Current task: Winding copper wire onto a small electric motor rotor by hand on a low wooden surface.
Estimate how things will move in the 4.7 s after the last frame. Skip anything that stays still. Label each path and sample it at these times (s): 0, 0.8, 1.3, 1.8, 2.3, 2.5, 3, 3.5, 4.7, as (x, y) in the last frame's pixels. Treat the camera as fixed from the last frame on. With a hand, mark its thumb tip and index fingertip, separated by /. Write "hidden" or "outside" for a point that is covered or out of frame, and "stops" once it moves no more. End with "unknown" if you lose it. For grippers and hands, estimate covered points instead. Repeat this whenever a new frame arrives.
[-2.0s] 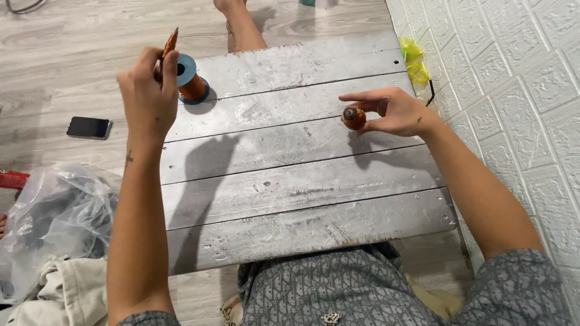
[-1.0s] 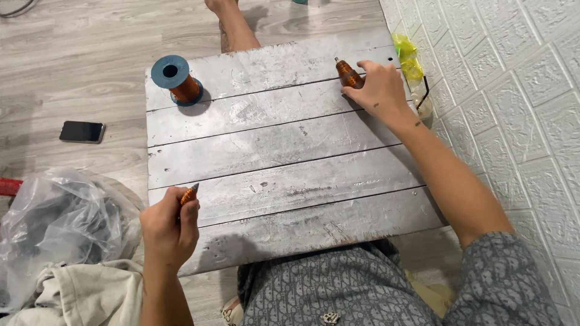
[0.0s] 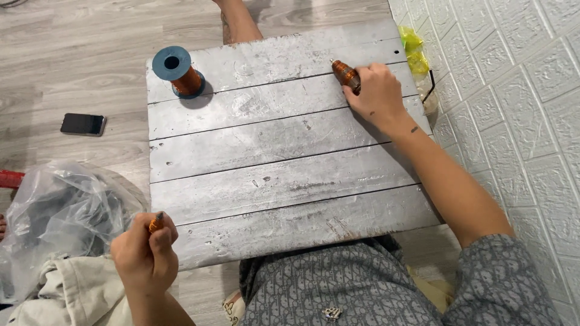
copper-wound motor rotor: (351, 80) (359, 73) (367, 67) stops
thin metal rod wrapped in copper wire: (155, 225) (195, 117) (287, 122) (276, 130) (291, 150) (289, 150) (286, 126) (285, 133) (285, 139)
left hand: (155, 224)/(168, 231) (196, 119)/(199, 135) (288, 124)/(278, 133) (279, 143)/(281, 133) (285, 153)/(285, 155) (286, 150)/(282, 152) (287, 132)/(283, 138) (283, 138)/(279, 140) (282, 144)/(283, 142)
right hand: (345, 86)/(359, 79) (322, 97)/(328, 53) (292, 126)/(292, 112) (298, 128)/(293, 136) (300, 128)/(302, 128) (300, 133)/(304, 131) (294, 138)/(296, 137) (295, 144)/(295, 142) (296, 138)/(298, 136)

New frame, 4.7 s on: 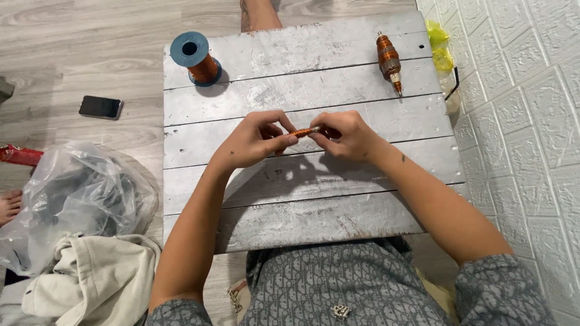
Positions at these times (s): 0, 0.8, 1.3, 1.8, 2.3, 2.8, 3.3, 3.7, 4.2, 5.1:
copper-wound motor rotor: (390, 63) (390, 63) (390, 63) (390, 63) (382, 63) (379, 59) (383, 56) (383, 56) (389, 50) (402, 36)
thin metal rod wrapped in copper wire: (298, 134) (305, 138) (297, 124) (298, 117) (293, 119) (278, 110) (259, 98) stops
left hand: (295, 139)/(297, 137) (301, 140)/(300, 145) (296, 128)/(295, 129) (298, 120)/(298, 128) (299, 125)/(293, 131) (284, 115)/(276, 122) (264, 104)/(258, 113) stops
right hand: (310, 133)/(311, 131) (311, 125)/(306, 127) (305, 132)/(305, 132) (323, 116)/(320, 113) (402, 53)/(378, 56) (388, 71)/(385, 57) (386, 79)/(393, 35) (394, 72)/(395, 41) (395, 64)/(406, 32) (410, 50)/(413, 15)

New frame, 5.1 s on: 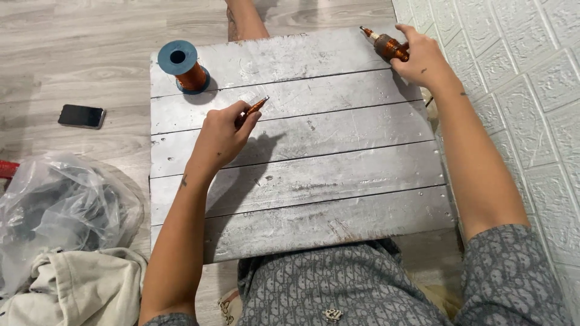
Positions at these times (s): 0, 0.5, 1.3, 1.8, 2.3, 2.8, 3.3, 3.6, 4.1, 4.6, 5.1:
copper-wound motor rotor: (387, 47) (392, 49) (365, 120) (361, 109) (357, 112) (356, 108) (361, 107) stops
thin metal rod wrapped in copper wire: (253, 109) (227, 103) (151, 84) (157, 81) (135, 21) outside (286, 111) (292, 123) (299, 151) (293, 155) (281, 128)
left hand: (256, 115)/(249, 124) (233, 107)/(229, 115) (158, 84)/(157, 95) (160, 83)/(163, 90) (145, 24)/(147, 47) (54, 5)/(61, 32) (288, 115)/(273, 114) (293, 129)/(288, 126) (294, 157)/(294, 156) (290, 156)/(286, 154) (279, 133)/(278, 135)
right hand: (395, 61)/(396, 28) (394, 59)/(394, 42) (386, 115)/(354, 95) (382, 111)/(362, 88) (379, 114)/(362, 87) (378, 115)/(364, 86) (342, 163)/(312, 105) (307, 133)/(293, 137) (306, 142)/(313, 149) (300, 146)/(296, 150) (294, 150)/(291, 152)

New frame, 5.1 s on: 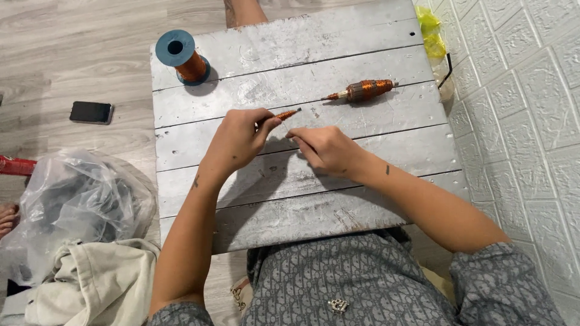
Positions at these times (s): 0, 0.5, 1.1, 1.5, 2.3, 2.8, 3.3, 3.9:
thin metal rod wrapped in copper wire: (279, 118) (301, 149) (302, 146) (291, 117) (303, 144) (296, 116) (300, 115) (305, 112)
left hand: (276, 123)/(276, 125) (294, 153)/(296, 155) (291, 143)/(292, 162) (289, 124)/(291, 128) (301, 151)/(297, 152) (290, 120)/(292, 132) (294, 123)/(297, 127) (301, 122)/(307, 124)
right hand: (293, 140)/(290, 142) (297, 130)/(301, 129) (302, 125)/(305, 127) (304, 134)/(303, 132) (307, 116)/(307, 116) (306, 128)/(306, 125) (306, 123)/(306, 121) (308, 123)/(308, 120)

